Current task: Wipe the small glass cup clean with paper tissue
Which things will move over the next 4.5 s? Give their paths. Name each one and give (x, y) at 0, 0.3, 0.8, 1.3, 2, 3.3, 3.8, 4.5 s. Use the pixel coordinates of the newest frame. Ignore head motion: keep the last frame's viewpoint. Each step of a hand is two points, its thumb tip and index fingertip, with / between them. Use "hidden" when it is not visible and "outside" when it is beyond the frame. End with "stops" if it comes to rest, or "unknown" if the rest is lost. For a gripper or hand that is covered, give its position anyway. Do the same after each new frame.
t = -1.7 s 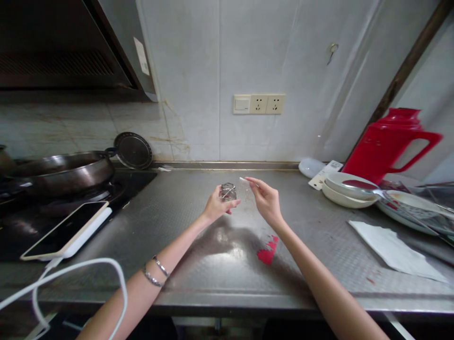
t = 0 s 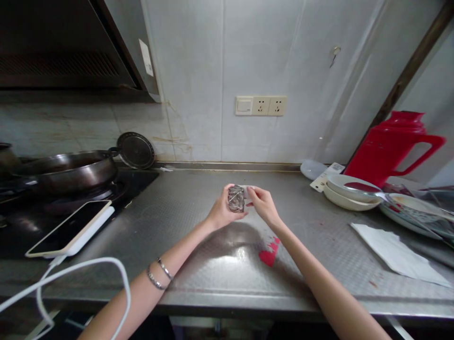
small folded white paper tissue: (246, 188) (238, 189) (248, 185) (236, 195) (237, 196) (237, 192) (234, 194) (236, 189)
right hand: (247, 187)/(241, 191) (245, 192)/(236, 190) (254, 186)/(245, 186) (244, 196)/(233, 196) (245, 196)/(233, 196) (247, 196)/(236, 193) (242, 201)/(232, 196) (245, 195)/(236, 189)

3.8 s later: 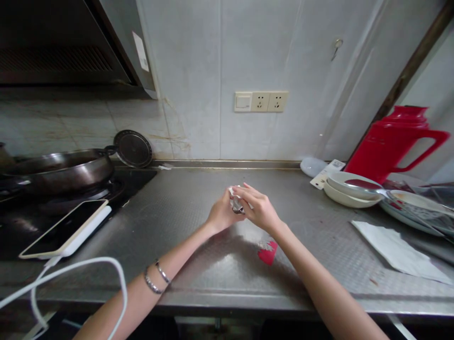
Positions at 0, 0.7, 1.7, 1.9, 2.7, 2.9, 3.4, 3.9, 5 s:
small clear glass cup: (237, 203) (236, 199) (236, 198) (230, 191) (228, 189) (227, 189) (233, 198) (229, 193) (237, 196)
small folded white paper tissue: (232, 192) (234, 187) (233, 189) (235, 192) (234, 192) (236, 194) (233, 192) (229, 202) (245, 185)
left hand: (246, 214)/(238, 191) (248, 211)/(238, 191) (248, 209)/(239, 193) (244, 201)/(236, 192) (241, 198)/(235, 192) (240, 197)/(231, 190) (243, 208)/(238, 194) (238, 204)/(228, 190) (246, 220)/(230, 178)
right hand: (241, 199)/(230, 194) (244, 193)/(234, 187) (243, 195)/(232, 191) (242, 196)/(232, 197) (243, 197)/(234, 194) (245, 193)/(236, 195) (240, 199)/(228, 196) (236, 203)/(226, 205) (238, 192)/(236, 185)

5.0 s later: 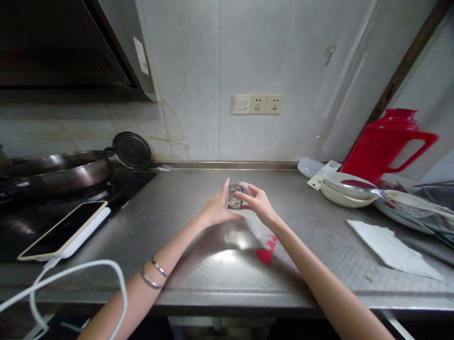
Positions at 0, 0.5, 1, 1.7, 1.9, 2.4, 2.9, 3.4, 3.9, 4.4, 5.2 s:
small folded white paper tissue: (243, 185) (243, 186) (244, 184) (237, 194) (243, 182) (235, 196) (235, 190) (246, 186) (230, 197) (246, 181) (241, 186)
left hand: (245, 220)/(229, 179) (243, 214)/(234, 183) (245, 217)/(236, 187) (242, 210)/(229, 189) (243, 216)/(234, 191) (244, 212)/(233, 191) (245, 205)/(234, 191) (245, 206)/(232, 189) (243, 210)/(231, 192) (245, 213)/(234, 190) (244, 224)/(234, 181)
right hand: (237, 193)/(235, 185) (241, 186)/(234, 192) (246, 186)/(239, 186) (241, 194)/(232, 195) (245, 186)/(239, 184) (238, 197)/(229, 196) (241, 195)/(232, 190) (250, 187)/(242, 187) (237, 205)/(226, 203) (250, 183)/(244, 185) (238, 190)/(235, 194)

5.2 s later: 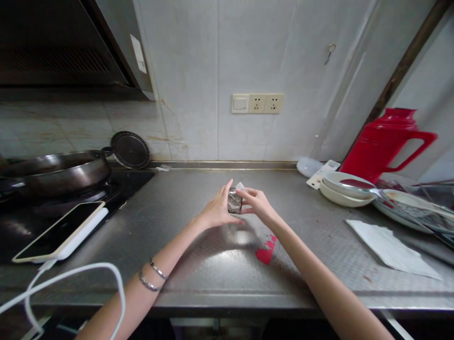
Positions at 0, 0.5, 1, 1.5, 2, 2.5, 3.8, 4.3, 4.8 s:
small clear glass cup: (235, 200) (234, 200) (234, 200) (233, 199) (232, 201) (230, 201) (232, 198) (225, 192) (228, 194)
small folded white paper tissue: (240, 186) (241, 186) (235, 187) (242, 182) (229, 197) (226, 197) (233, 187) (229, 194) (229, 196)
left hand: (243, 224)/(233, 180) (244, 218)/(235, 187) (244, 217)/(233, 187) (242, 216)/(232, 188) (240, 214)/(232, 190) (238, 211)/(230, 190) (245, 211)/(234, 191) (238, 202)/(229, 190) (239, 205)/(232, 196)
right hand: (237, 190)/(234, 194) (240, 188)/(239, 195) (240, 191)/(233, 191) (247, 185)/(242, 191) (237, 198)/(227, 196) (236, 203)/(225, 200) (241, 193)/(232, 188) (239, 199)/(228, 195) (239, 201)/(226, 196)

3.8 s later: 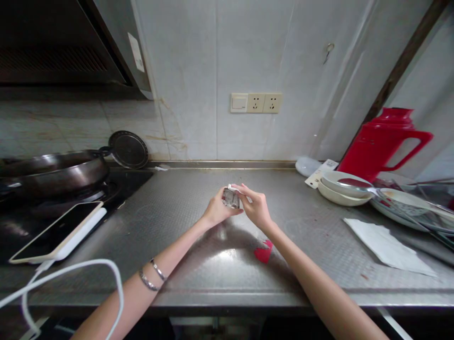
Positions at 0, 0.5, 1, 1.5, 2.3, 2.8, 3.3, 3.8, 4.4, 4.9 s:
small clear glass cup: (231, 197) (224, 191) (227, 194) (225, 191) (224, 190) (229, 192) (235, 197) (235, 200) (232, 202) (230, 196)
small folded white paper tissue: (232, 187) (228, 193) (227, 195) (222, 203) (236, 191) (232, 181) (238, 182) (239, 184) (229, 190) (234, 190)
left hand: (243, 210)/(233, 190) (237, 201)/(227, 190) (238, 205)/(230, 196) (229, 207)/(225, 193) (235, 199)/(226, 188) (242, 206)/(228, 180) (240, 221)/(231, 176) (242, 223)/(238, 187) (240, 214)/(233, 188) (240, 211)/(230, 188)
right hand: (240, 192)/(231, 187) (238, 199)/(227, 195) (237, 200)/(224, 196) (231, 209)/(218, 206) (241, 192)/(235, 194) (233, 197)/(230, 182) (237, 189)/(233, 186) (239, 188)/(236, 194) (238, 197)/(227, 192) (243, 193)/(234, 191)

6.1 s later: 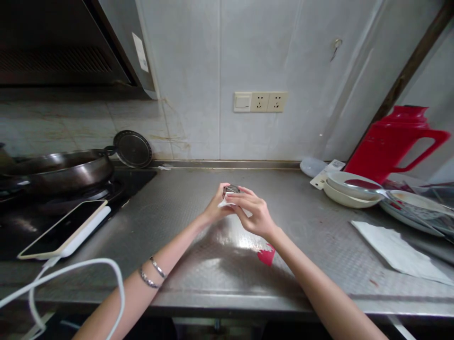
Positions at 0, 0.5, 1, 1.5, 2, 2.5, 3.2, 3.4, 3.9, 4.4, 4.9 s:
small folded white paper tissue: (225, 201) (236, 188) (240, 186) (228, 195) (226, 198) (235, 191) (244, 183) (234, 184) (240, 183) (241, 185) (236, 187)
left hand: (241, 211)/(231, 189) (244, 207)/(234, 189) (245, 203)/(234, 190) (240, 199)/(229, 190) (242, 206)/(238, 201) (246, 209)/(242, 203) (246, 210)/(236, 190) (244, 208)/(233, 185) (242, 218)/(230, 173) (245, 219)/(238, 187) (245, 215)/(235, 188)
right hand: (235, 206)/(224, 204) (244, 193)/(235, 190) (249, 189)/(239, 185) (238, 201)/(227, 198) (237, 202)/(225, 198) (243, 193)/(234, 191) (249, 184)/(244, 188) (238, 194)/(233, 186) (240, 189)/(236, 188) (242, 189)/(240, 193) (244, 190)/(237, 191)

